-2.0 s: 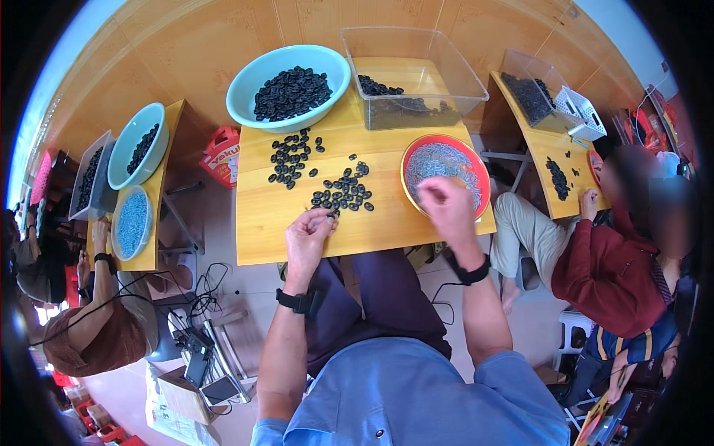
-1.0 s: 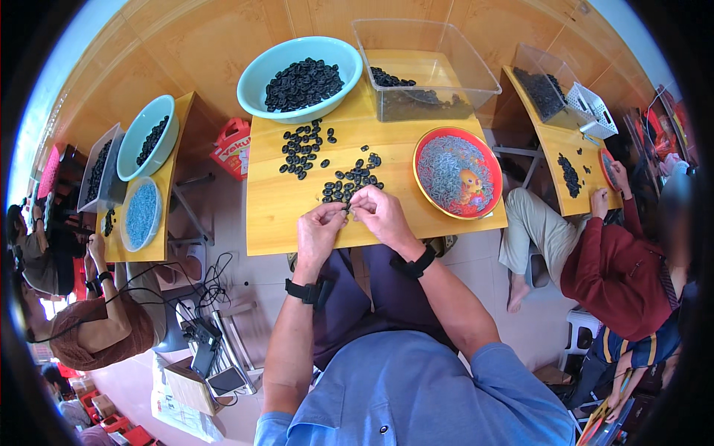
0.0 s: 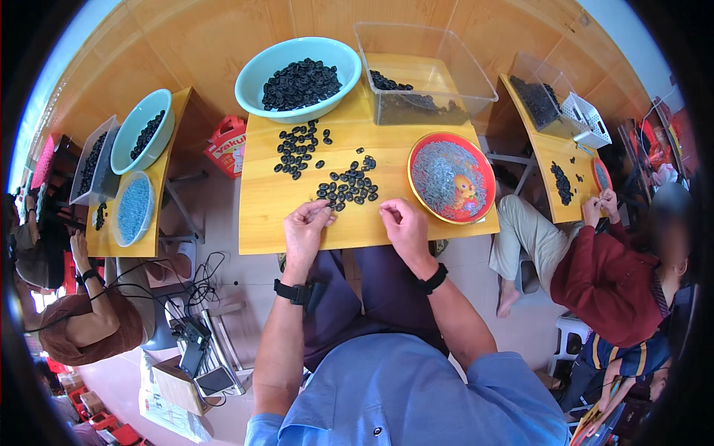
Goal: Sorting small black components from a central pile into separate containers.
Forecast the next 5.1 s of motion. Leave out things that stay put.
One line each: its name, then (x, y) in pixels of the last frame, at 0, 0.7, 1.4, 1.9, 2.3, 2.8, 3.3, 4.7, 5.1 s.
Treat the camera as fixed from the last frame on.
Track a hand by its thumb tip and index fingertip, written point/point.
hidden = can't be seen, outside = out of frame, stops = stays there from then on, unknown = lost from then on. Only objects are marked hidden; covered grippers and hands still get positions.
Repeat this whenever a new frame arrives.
black oval plastic shell: (373, 197) (376, 202) (369, 208) (357, 206) (354, 208) (350, 213) (352, 214) hidden hidden
small black plastic insert: (331, 207) (330, 206) (338, 206) (342, 211) (344, 211) (345, 213) (347, 213) hidden hidden
left hand: (328, 209)/(328, 203) (328, 209)/(329, 202) (332, 211)/(332, 204) (340, 212)/(340, 206) (341, 213)/(341, 208) (341, 216)/(341, 210) (343, 215)/(342, 209) (333, 208)/(333, 202) (327, 205)/(328, 201)
right hand: (383, 211)/(385, 207) (381, 205)/(378, 194) (364, 211)/(366, 204) (360, 205)/(356, 199) (358, 209)/(354, 204) (356, 211)/(353, 208) (353, 209)/(353, 208) (356, 190)/(356, 189) (370, 181)/(367, 180)

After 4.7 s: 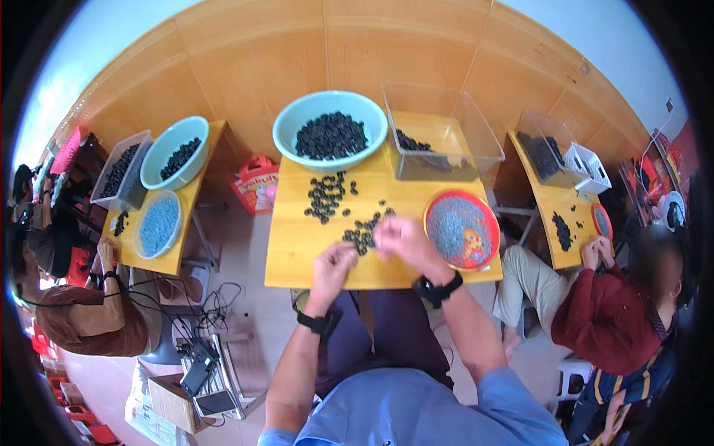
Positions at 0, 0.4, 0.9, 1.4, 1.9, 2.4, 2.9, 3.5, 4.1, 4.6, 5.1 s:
small black plastic insert: hidden hidden hidden hidden (359, 254) (372, 262) hidden hidden (371, 252) (372, 263) (374, 264)
tiny metal spring: hidden hidden hidden hidden hidden hidden hidden hidden (435, 261) (378, 263) (377, 264)
left hand: (354, 253)/(354, 247) (349, 250)/(350, 246) (361, 260)/(360, 257) (362, 259)/(360, 257) (361, 260)/(359, 251) (356, 256)/(355, 250) (362, 275)/(364, 269) (366, 272)/(368, 265) (369, 254)/(370, 247) (370, 265)/(369, 258) (371, 265)/(371, 259)
right hand: (377, 238)/(378, 237) (389, 230)/(387, 229) (389, 225)/(388, 223) (389, 226)/(387, 223) (366, 253)/(367, 251) (378, 261)/(380, 261) (389, 277)/(391, 275) (470, 245)/(468, 246) (441, 254)/(442, 251) (381, 262)/(381, 259) (382, 264)/(383, 261)

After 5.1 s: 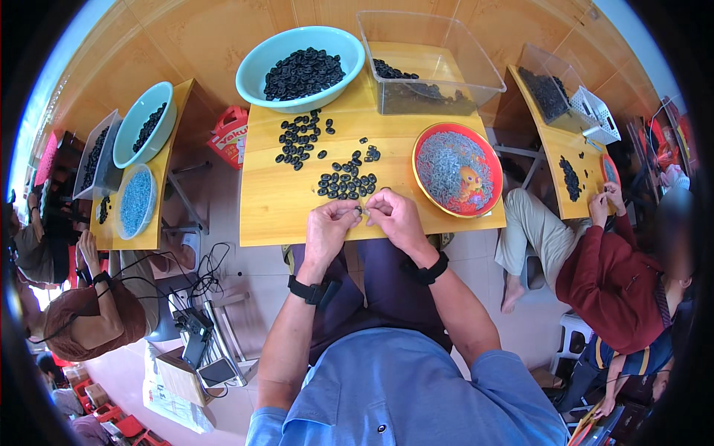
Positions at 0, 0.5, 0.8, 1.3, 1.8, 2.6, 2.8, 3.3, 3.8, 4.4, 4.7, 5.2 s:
black oval plastic shell: (386, 190) (386, 190) (386, 190) (386, 190) (386, 190) (386, 190) (386, 190) (386, 192) (370, 203) (368, 206) (371, 204) (363, 205)
right hand: (369, 210)/(369, 207) (369, 208)/(367, 205) (369, 209)/(367, 206) (369, 209)/(368, 207) (369, 209)/(368, 208) (370, 203)/(368, 198) (366, 208)/(367, 205) (391, 194)/(391, 185) (375, 205)/(375, 198) (374, 204)/(368, 196) (373, 206)/(369, 195) (369, 207)/(364, 199)

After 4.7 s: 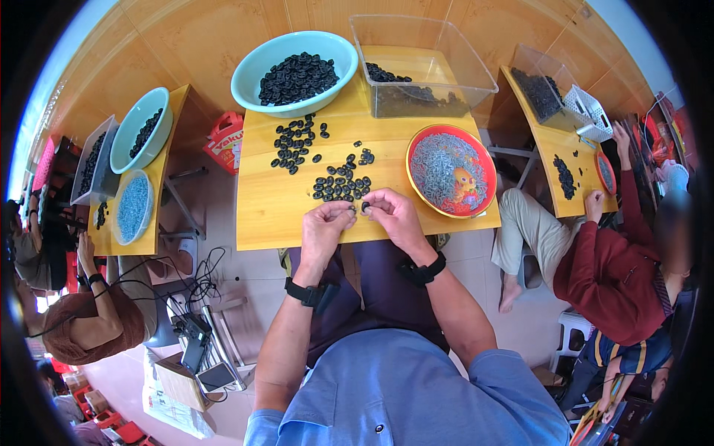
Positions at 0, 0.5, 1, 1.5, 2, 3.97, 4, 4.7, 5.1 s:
black oval plastic shell: (366, 206) (358, 208) (358, 208) (365, 208) (367, 202) (359, 207) (359, 207) (359, 208) (357, 221)
left hand: (350, 212)/(351, 205) (351, 212)/(351, 207) (350, 212)/(350, 207) (350, 212)/(350, 206) (349, 212)/(349, 206) (351, 211)/(351, 206) (351, 211)/(351, 206) (353, 212)/(352, 207) (359, 229)/(358, 210)

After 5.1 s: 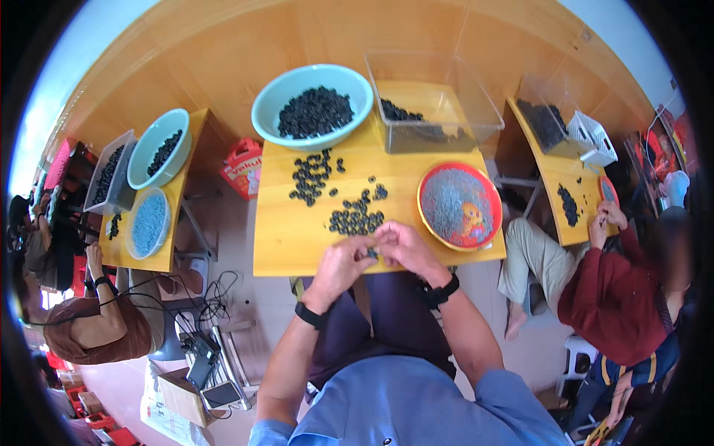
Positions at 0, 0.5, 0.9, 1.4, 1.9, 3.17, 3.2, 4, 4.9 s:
small black plastic insert: hidden hidden hidden hidden hidden (368, 234) (366, 236) (368, 250) (359, 244)
left hand: (373, 261)/(372, 243) (373, 262)/(372, 247) (373, 261)/(370, 250) (374, 260)/(369, 251) (359, 243)/(356, 239) (361, 245)/(357, 240) (360, 246)/(357, 241) (364, 252)/(364, 248) (356, 245)/(358, 240)
right hand: (377, 247)/(377, 239) (376, 249)/(377, 240) (373, 252)/(375, 243) (374, 249)/(375, 242) (379, 148)/(374, 144) (373, 228)/(371, 226) (374, 233)/(371, 231) (377, 249)/(372, 248) (463, 235)/(462, 233)

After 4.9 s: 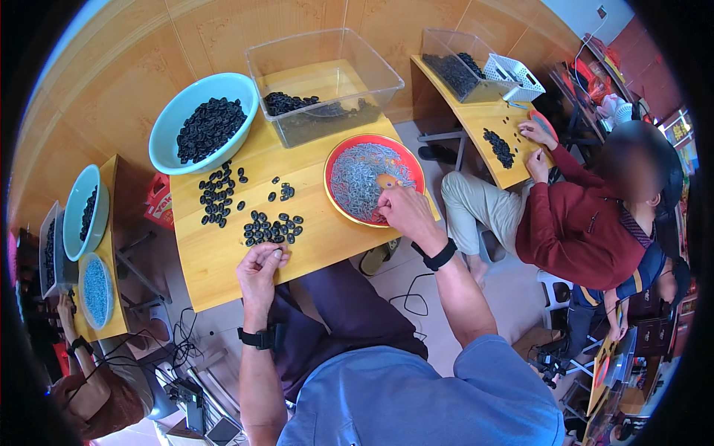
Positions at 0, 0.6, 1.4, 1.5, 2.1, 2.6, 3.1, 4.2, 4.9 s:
right hand: (387, 207)/(385, 205) (390, 203)/(389, 207) (303, 242)/(303, 239) (300, 245)/(301, 242) (299, 246)/(299, 240) (298, 246)/(298, 239) (298, 245)/(297, 245) (318, 231)/(316, 225) (298, 240)/(300, 236)

